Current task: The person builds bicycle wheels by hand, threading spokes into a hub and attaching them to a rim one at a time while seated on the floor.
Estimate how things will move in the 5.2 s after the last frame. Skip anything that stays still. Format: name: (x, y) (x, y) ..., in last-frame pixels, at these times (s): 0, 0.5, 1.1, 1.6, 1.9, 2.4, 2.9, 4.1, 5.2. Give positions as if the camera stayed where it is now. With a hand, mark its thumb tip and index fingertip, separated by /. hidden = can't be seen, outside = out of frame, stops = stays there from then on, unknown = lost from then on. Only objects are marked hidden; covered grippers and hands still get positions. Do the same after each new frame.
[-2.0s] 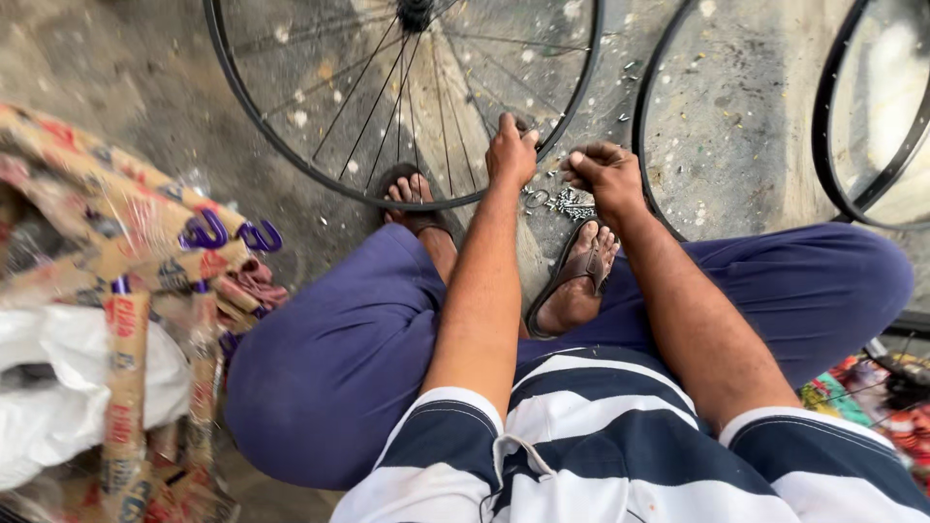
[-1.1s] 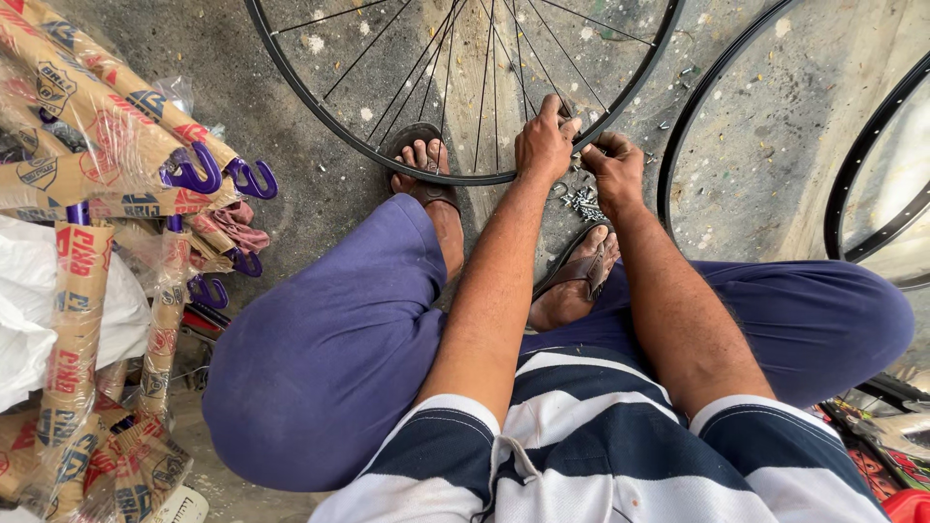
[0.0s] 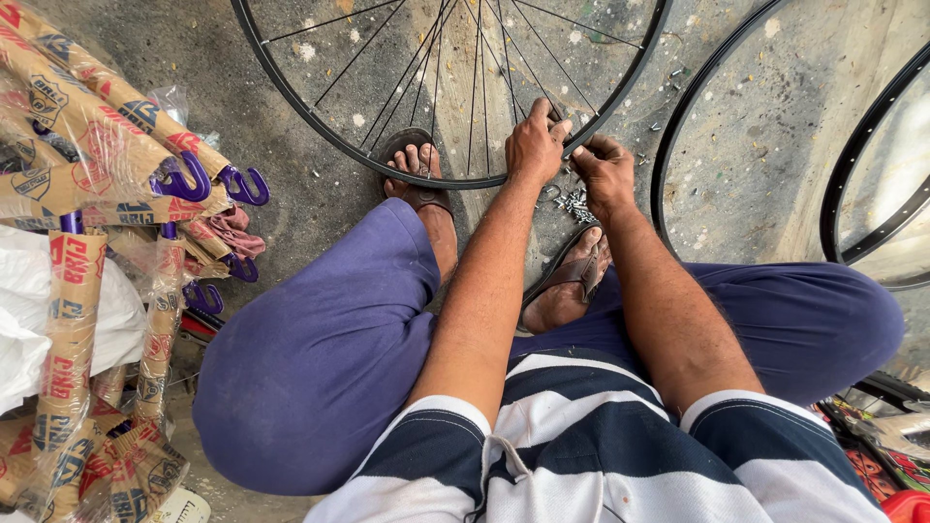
black spoked bicycle wheel: (453, 22) (453, 21) (453, 20) outside stops
left hand: (568, 122)/(550, 115) (568, 120)/(552, 114) (565, 118)/(545, 106) (565, 133)/(581, 102) (563, 137)/(579, 102) (556, 131)/(579, 104) (557, 135)/(575, 106) (551, 128)/(554, 129) (527, 109)/(501, 92)

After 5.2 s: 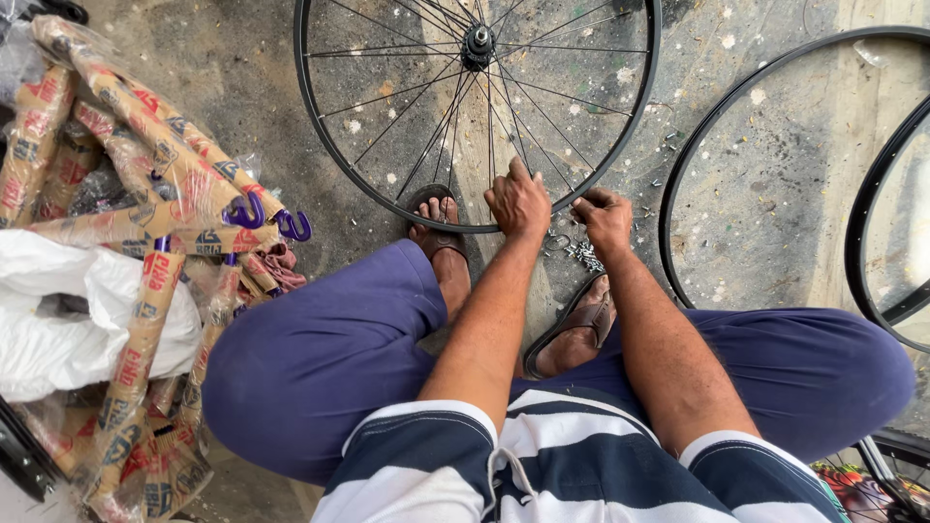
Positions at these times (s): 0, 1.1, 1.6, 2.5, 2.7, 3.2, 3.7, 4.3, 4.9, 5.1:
black spoked bicycle wheel: (478, 49) (472, 58) (466, 110) (466, 117) (466, 116) (464, 116) (464, 113) (465, 106) (473, 53) (472, 50)
left hand: (538, 171)/(515, 158) (576, 179)/(562, 165) (570, 180)/(555, 162) (568, 183)/(554, 163) (568, 184)/(550, 158) (568, 190)/(554, 173) (566, 191)/(554, 170) (556, 199)/(570, 179) (553, 196)/(572, 170) (551, 199)/(567, 176)
right hand: (572, 194)/(574, 189) (610, 163)/(611, 152) (576, 199)/(576, 197) (562, 204)/(567, 196) (560, 203)/(564, 196) (558, 205)/(562, 201) stops

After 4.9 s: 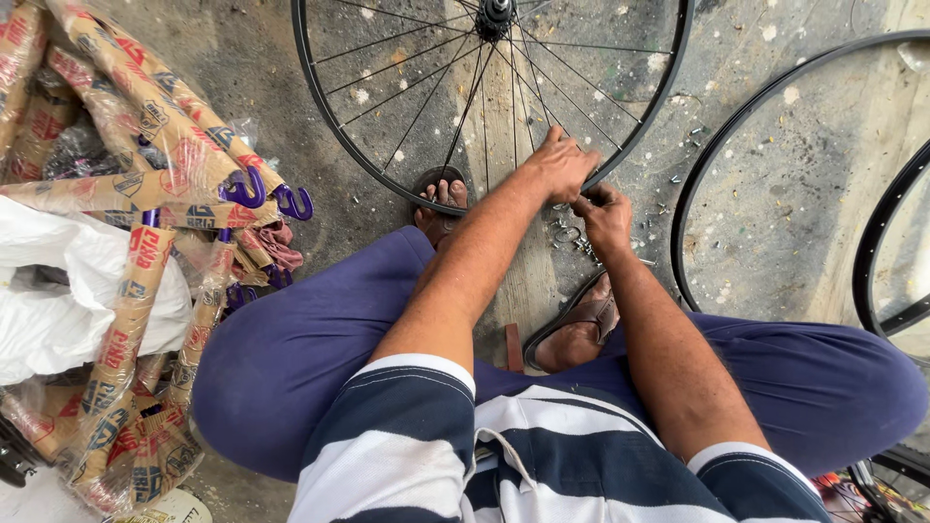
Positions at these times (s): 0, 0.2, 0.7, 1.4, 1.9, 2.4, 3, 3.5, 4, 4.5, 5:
black spoked bicycle wheel: (494, 23) (494, 20) (494, 17) (495, 16) (496, 16) (495, 15) (494, 15) (499, 12) (489, 47) (493, 61) (495, 60)
left hand: (566, 185)/(588, 159) (563, 188)/(582, 165) (563, 191)/(557, 185) (557, 181)/(555, 183) (562, 186)/(562, 180) (558, 182)/(556, 181) (565, 145)/(562, 148) (503, 66)/(495, 32) (520, 97)/(491, 58) (532, 106)/(508, 81) (530, 97)/(513, 77)
right hand: (568, 195)/(574, 194) (568, 196)/(574, 196) (568, 196)/(575, 195) (566, 197)/(573, 195) (566, 197)/(574, 195) (564, 197)/(572, 193) (583, 175)/(576, 183) (593, 172)/(598, 175) (646, 154)/(646, 155) (555, 166)/(570, 152) (548, 167)/(564, 178)

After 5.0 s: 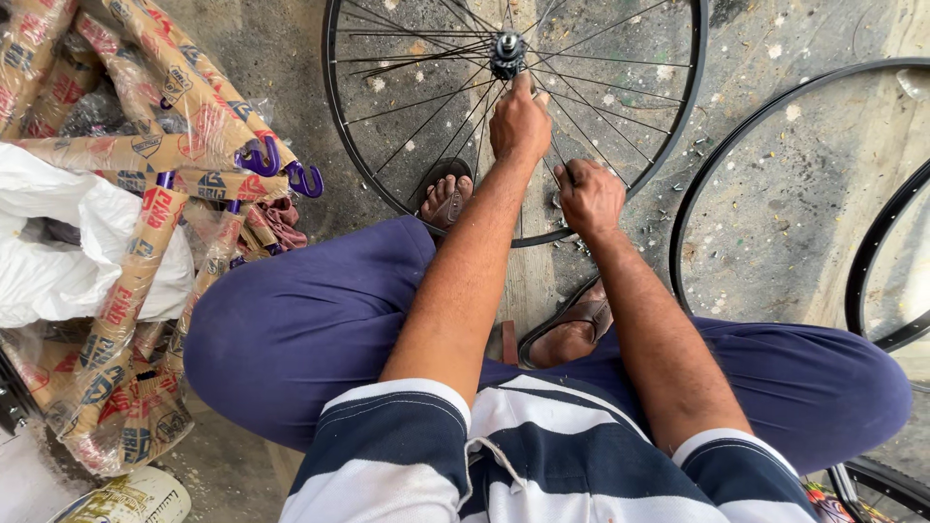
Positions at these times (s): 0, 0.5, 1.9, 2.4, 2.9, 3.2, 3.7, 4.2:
black spoked bicycle wheel: (509, 58) (509, 57) (491, 105) (489, 105) (489, 97) (492, 92) (496, 81) (497, 77)
left hand: (540, 97)/(525, 77) (526, 111)/(516, 95) (609, 193)/(588, 179) (605, 189)/(579, 175) (599, 191)/(572, 178) (599, 190)/(573, 178) (601, 188)/(573, 175) (598, 195)/(574, 180)
right hand: (553, 166)/(568, 178) (543, 179)/(552, 190) (610, 215)/(611, 210) (601, 209)/(604, 205) stops

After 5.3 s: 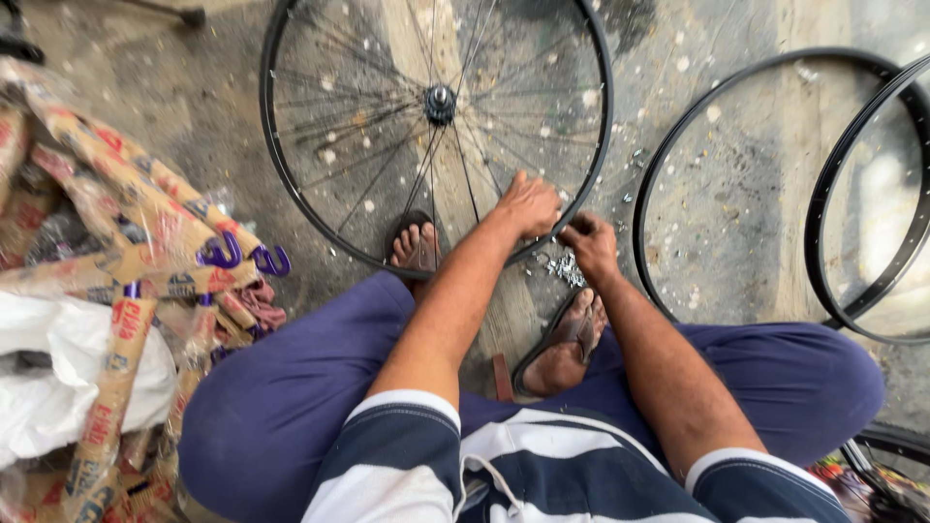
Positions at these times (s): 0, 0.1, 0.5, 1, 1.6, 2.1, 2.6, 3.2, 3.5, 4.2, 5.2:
black spoked bicycle wheel: (439, 105) (438, 105) (436, 103) (433, 104) (433, 105) (431, 105) (430, 105) (432, 107) (431, 107) (435, 104) (459, 124)
left hand: (554, 219)/(549, 214) (554, 215)/(549, 211) (551, 216)/(544, 210) (544, 213)/(543, 212) (547, 214)/(542, 211) (545, 215)/(541, 212) (541, 216)/(538, 211) (547, 213)/(540, 208) (543, 218)/(537, 208) (498, 209)/(488, 212) (559, 234)/(549, 220)
right hand: (556, 223)/(558, 221) (555, 223)/(557, 221) (553, 226)/(554, 223) (553, 227)/(556, 223) (550, 229)/(556, 224) (548, 231)/(553, 223) (546, 230)/(553, 223) (550, 233)/(553, 226) (561, 245)/(559, 244) (544, 228)/(546, 224) (566, 253)/(568, 244)

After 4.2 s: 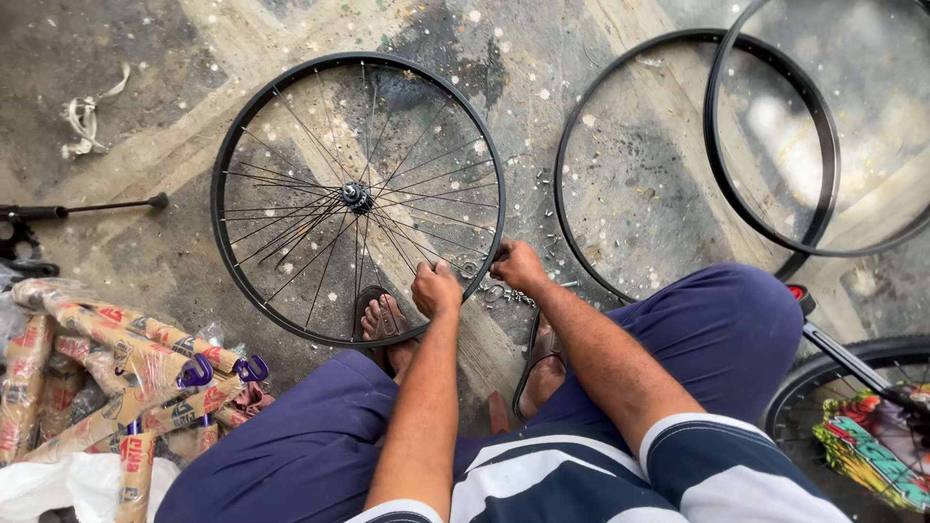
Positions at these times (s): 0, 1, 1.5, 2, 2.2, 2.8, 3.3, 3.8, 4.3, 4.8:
black spoked bicycle wheel: (357, 198) (376, 206) (376, 203) (379, 214) (382, 225) (402, 239) (386, 198) stops
left hand: (444, 262)/(438, 268) (496, 265)/(486, 257) (497, 268)/(484, 260) (502, 267)/(486, 260) (502, 269)/(489, 261) (511, 264)/(498, 254) (506, 260)/(495, 252) stops
right hand: (486, 265)/(488, 260) (506, 279)/(507, 271) (500, 277)/(508, 267) (498, 287)/(508, 279) (498, 288)/(510, 279) (510, 288)/(515, 281) (510, 278)/(518, 271) (514, 287)/(510, 276) (510, 280)/(516, 281) (510, 273)/(510, 266)

